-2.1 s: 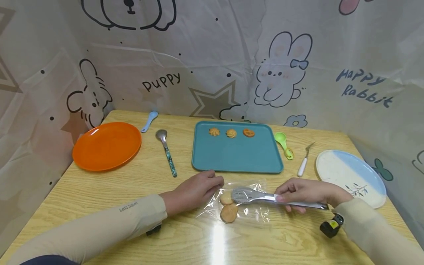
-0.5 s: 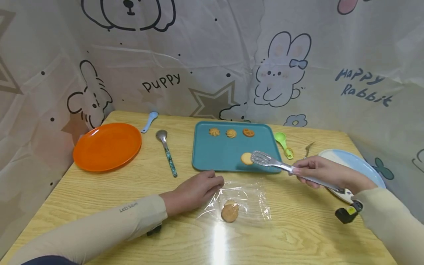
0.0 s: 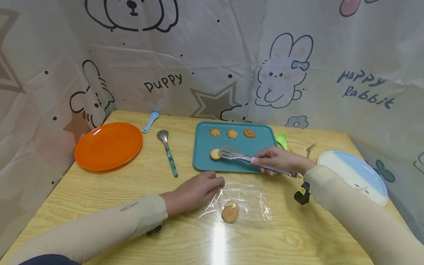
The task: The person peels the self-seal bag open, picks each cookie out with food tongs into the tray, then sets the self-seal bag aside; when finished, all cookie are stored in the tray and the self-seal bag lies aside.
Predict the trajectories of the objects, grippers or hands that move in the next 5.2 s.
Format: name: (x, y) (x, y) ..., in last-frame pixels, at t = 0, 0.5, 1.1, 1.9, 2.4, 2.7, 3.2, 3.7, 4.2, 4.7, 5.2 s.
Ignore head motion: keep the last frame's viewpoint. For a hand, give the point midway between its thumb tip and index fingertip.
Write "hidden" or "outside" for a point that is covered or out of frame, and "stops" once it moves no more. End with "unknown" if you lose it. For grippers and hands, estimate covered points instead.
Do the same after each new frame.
metal food tongs: (255, 160) (255, 160) (279, 160) (309, 201) (284, 200) (278, 201) (273, 200) (283, 199) (312, 191) (300, 163) (275, 160)
golden swirl cookie: (231, 205) (231, 205) (231, 205) (231, 205) (231, 205) (231, 205) (231, 205) (237, 200) (264, 185) (258, 154) (237, 153)
right hand: (254, 164) (254, 163) (279, 165) (308, 203) (286, 204) (281, 204) (275, 203) (284, 202) (309, 192) (298, 166) (273, 163)

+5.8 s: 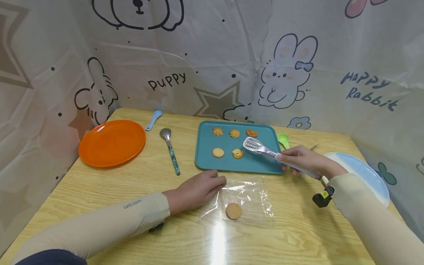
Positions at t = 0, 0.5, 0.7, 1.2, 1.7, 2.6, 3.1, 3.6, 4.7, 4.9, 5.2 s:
metal food tongs: (279, 158) (298, 161) (308, 167) (313, 196) (295, 204) (275, 206) (281, 205) (308, 205) (292, 166) stops
brown round cookie: (234, 211) (234, 211) (234, 211) (234, 211) (234, 211) (231, 213) (237, 210) (261, 200) (257, 152) stops
right hand: (276, 159) (293, 163) (302, 169) (309, 197) (294, 206) (276, 208) (283, 208) (309, 206) (287, 167) stops

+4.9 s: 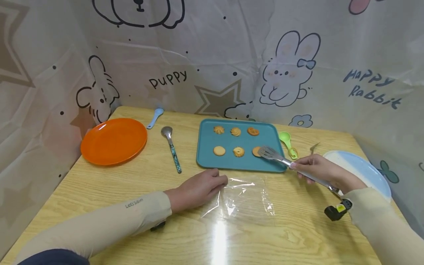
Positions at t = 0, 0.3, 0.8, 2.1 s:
metal food tongs: (293, 165) (295, 164) (295, 157) (318, 184)
brown round cookie: (258, 152) (259, 149) (262, 143) (263, 151)
right hand: (288, 166) (290, 165) (293, 162) (315, 182)

